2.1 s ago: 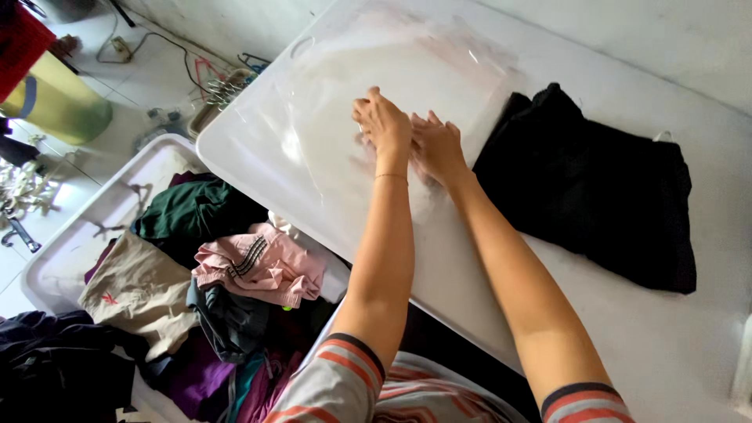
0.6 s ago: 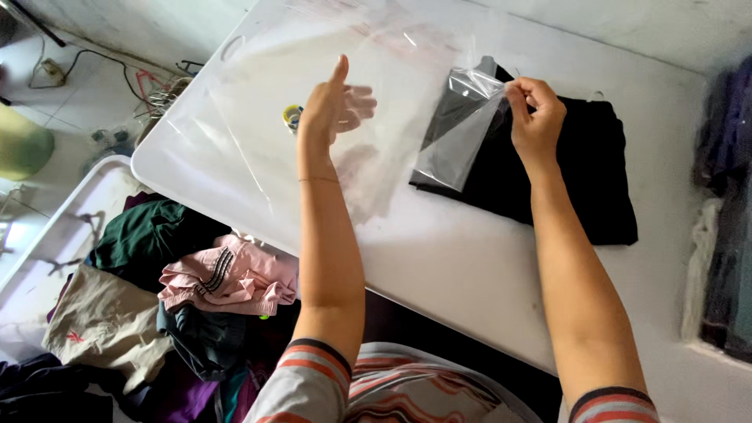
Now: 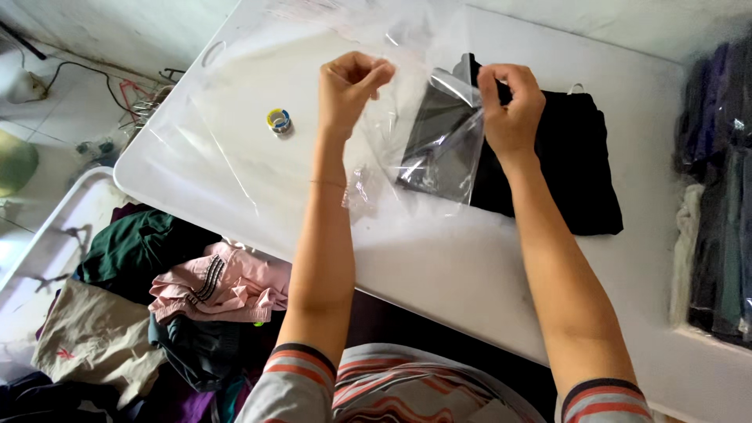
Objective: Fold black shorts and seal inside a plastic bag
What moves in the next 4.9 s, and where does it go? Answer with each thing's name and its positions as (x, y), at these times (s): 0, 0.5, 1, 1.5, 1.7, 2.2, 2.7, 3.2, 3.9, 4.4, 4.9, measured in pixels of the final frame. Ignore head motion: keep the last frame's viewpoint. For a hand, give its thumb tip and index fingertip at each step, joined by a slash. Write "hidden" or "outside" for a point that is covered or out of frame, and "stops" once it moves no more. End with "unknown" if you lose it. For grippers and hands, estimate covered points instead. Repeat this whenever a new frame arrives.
black shorts: (535, 155) (535, 155) (535, 155) (535, 155) (535, 155) (535, 155) (535, 155) (503, 151) (523, 149) (528, 147) (512, 152)
clear plastic bag: (417, 123) (511, 85) (524, 79) (539, 82) (490, 73) (501, 93) (473, 81) (456, 101) (452, 109) stops
left hand: (404, 72)/(390, 76) (491, 146)/(497, 147) (460, 104)/(495, 116) (499, 125)/(482, 95) (483, 114)/(463, 96) (415, 77)/(423, 59) (408, 99)/(451, 92) (453, 118)/(463, 118) (500, 189)/(498, 174) (490, 182)/(475, 156) (427, 143)/(399, 140)
right hand: (477, 74)/(472, 75) (514, 66)/(498, 64) (641, 32)/(583, 22) (501, 69)/(524, 78) (500, 59)/(493, 83) (509, 64)/(499, 73) (515, 113)/(527, 113) (561, 143)/(596, 156) (514, 167)/(515, 169) (527, 151)/(518, 142) (555, 157)/(575, 158)

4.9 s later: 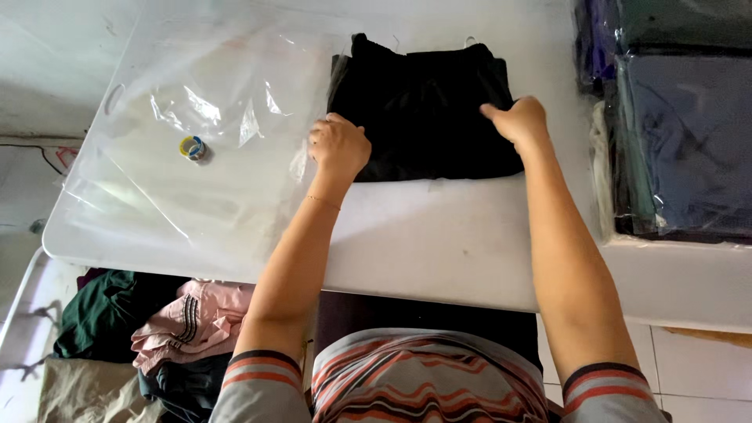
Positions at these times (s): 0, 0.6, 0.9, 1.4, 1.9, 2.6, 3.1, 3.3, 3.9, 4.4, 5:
black shorts: (425, 113) (426, 109) (432, 98) (461, 122) (454, 132) (423, 148) (415, 166) (397, 120) (441, 117) (405, 115) (442, 130)
clear plastic bag: (241, 88) (241, 88) (241, 88) (249, 82) (248, 88) (292, 76) (330, 107) (377, 114) (443, 103) (408, 118) (441, 118)
left hand: (359, 126)/(331, 130) (426, 126)/(416, 111) (452, 174)/(451, 147) (316, 110)/(313, 98) (316, 100)/(325, 98) (351, 125)/(381, 69) (449, 152)/(499, 151) (450, 186)/(477, 158) (448, 225)/(428, 178) (408, 162)/(443, 134) (409, 169)/(427, 181)
right hand: (478, 106)/(498, 101) (465, 101)/(455, 93) (416, 115)/(446, 111) (483, 122)/(494, 98) (480, 122)/(484, 103) (433, 151)/(421, 135) (431, 130)/(444, 121) (425, 118)/(431, 95) (440, 106)/(445, 82) (416, 101)/(412, 70) (447, 112)/(452, 77)

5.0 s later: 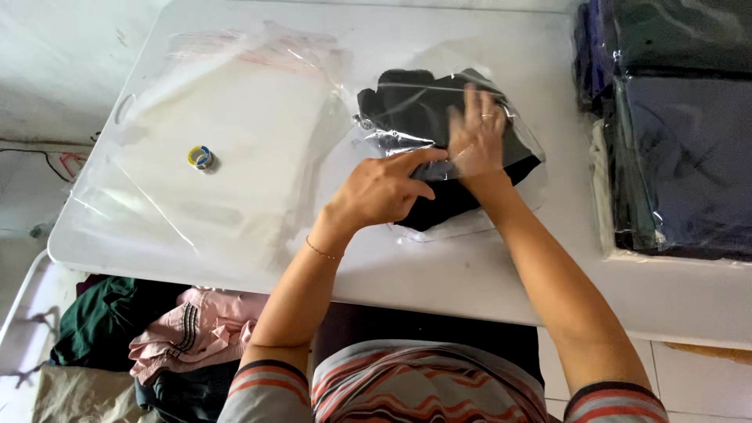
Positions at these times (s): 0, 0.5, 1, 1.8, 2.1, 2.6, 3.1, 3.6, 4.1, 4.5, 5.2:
black shorts: (444, 147) (440, 149) (426, 154) (414, 154) (405, 127) (407, 127) (404, 124) (399, 121) (401, 123) (404, 135) (414, 130)
clear plastic bag: (447, 141) (439, 149) (432, 163) (426, 175) (421, 156) (423, 155) (415, 151) (414, 147) (413, 147) (426, 161) (428, 153)
left hand: (411, 183)/(428, 194) (403, 196)/(418, 188) (467, 325)/(467, 271) (488, 335)/(476, 276) (486, 333)/(474, 276) (449, 258)/(449, 211) (451, 217)/(453, 223) (457, 205)/(458, 212) (443, 203)/(448, 208) (459, 212)/(462, 217) (482, 222)/(491, 222)
right hand: (447, 128)/(453, 95) (364, 138)/(362, 112) (411, 214)/(408, 159) (389, 198)/(395, 162) (381, 171)/(386, 138) (405, 145)/(426, 114) (392, 155)/(394, 130) (360, 132)/(375, 115) (316, 135)/(306, 102) (393, 128)/(407, 97) (415, 173)/(429, 132)

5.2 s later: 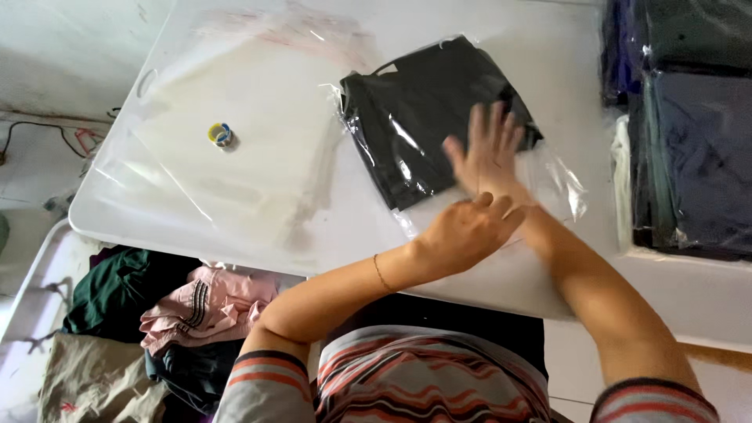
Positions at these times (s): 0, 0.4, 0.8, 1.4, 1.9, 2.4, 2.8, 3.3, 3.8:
black shorts: (435, 120) (432, 118) (432, 117) (421, 128) (417, 130) (422, 131) (431, 131) (429, 130) (424, 129)
clear plastic bag: (449, 143) (444, 142) (445, 141) (435, 155) (426, 160) (430, 163) (437, 165) (433, 162) (427, 164)
left hand: (501, 214)/(511, 214) (491, 210)/(504, 210) (487, 215)/(494, 219) (501, 284)/(492, 279) (468, 254)/(439, 209) (384, 125)/(353, 97) (382, 118)/(374, 91) (403, 113)/(387, 80) (410, 118)/(384, 78)
right hand: (433, 164)/(449, 123) (380, 195)/(376, 167) (397, 171)/(395, 167) (425, 177)/(450, 129) (433, 172)/(476, 133) (434, 273)/(430, 275) (507, 130)/(528, 109) (453, 110)/(463, 81) (448, 117)/(459, 87)

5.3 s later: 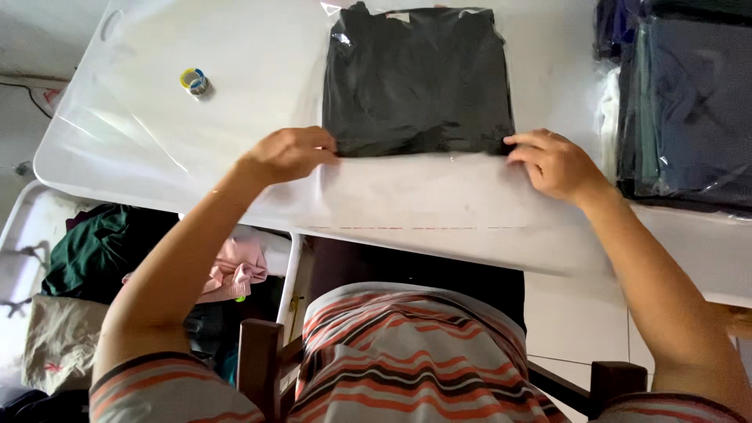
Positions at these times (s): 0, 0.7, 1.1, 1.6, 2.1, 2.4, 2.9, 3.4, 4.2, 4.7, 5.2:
clear plastic bag: (417, 115) (420, 87) (419, 84) stops
left hand: (321, 157)/(330, 165) (337, 162)/(335, 156) (333, 120)/(331, 130) (419, 155)/(423, 113) (421, 102)/(419, 65) (412, 88)/(408, 50) (410, 92)/(406, 60) (411, 91)/(406, 61) (410, 90)/(406, 62) (400, 87)/(404, 57) (325, 97)/(346, 100)
right hand: (524, 159)/(512, 166) (515, 132)/(518, 131) (505, 106)/(511, 109) (501, 114)/(519, 104) (422, 103)/(432, 70) (425, 89)/(435, 54) (423, 95)/(430, 63) (422, 93)/(431, 62) (423, 94)/(432, 64) (432, 86)/(437, 57) (515, 109)/(495, 101)

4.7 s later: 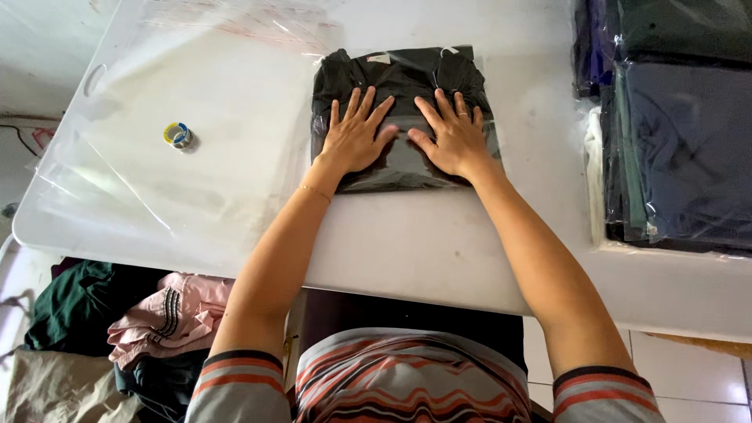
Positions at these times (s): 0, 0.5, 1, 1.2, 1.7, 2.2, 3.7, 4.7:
black shorts: (405, 121) (403, 117) (403, 112) (402, 106) (442, 93) (427, 140) (719, 19) outside
clear plastic bag: (405, 121) (403, 117) (403, 112) (402, 106) (442, 93) (427, 140) (719, 19) outside
left hand: (386, 125)/(389, 96) (312, 137)/(334, 139) (304, 163)/(326, 131) (310, 130)/(323, 124) (331, 68)/(312, 100) (341, 114)/(324, 109) outside outside
right hand: (418, 124)/(421, 95) (501, 143)/(481, 136) (496, 137)/(477, 131) (501, 116)/(485, 111) (560, 55)/(565, 86) (498, 118)/(516, 107) outside outside

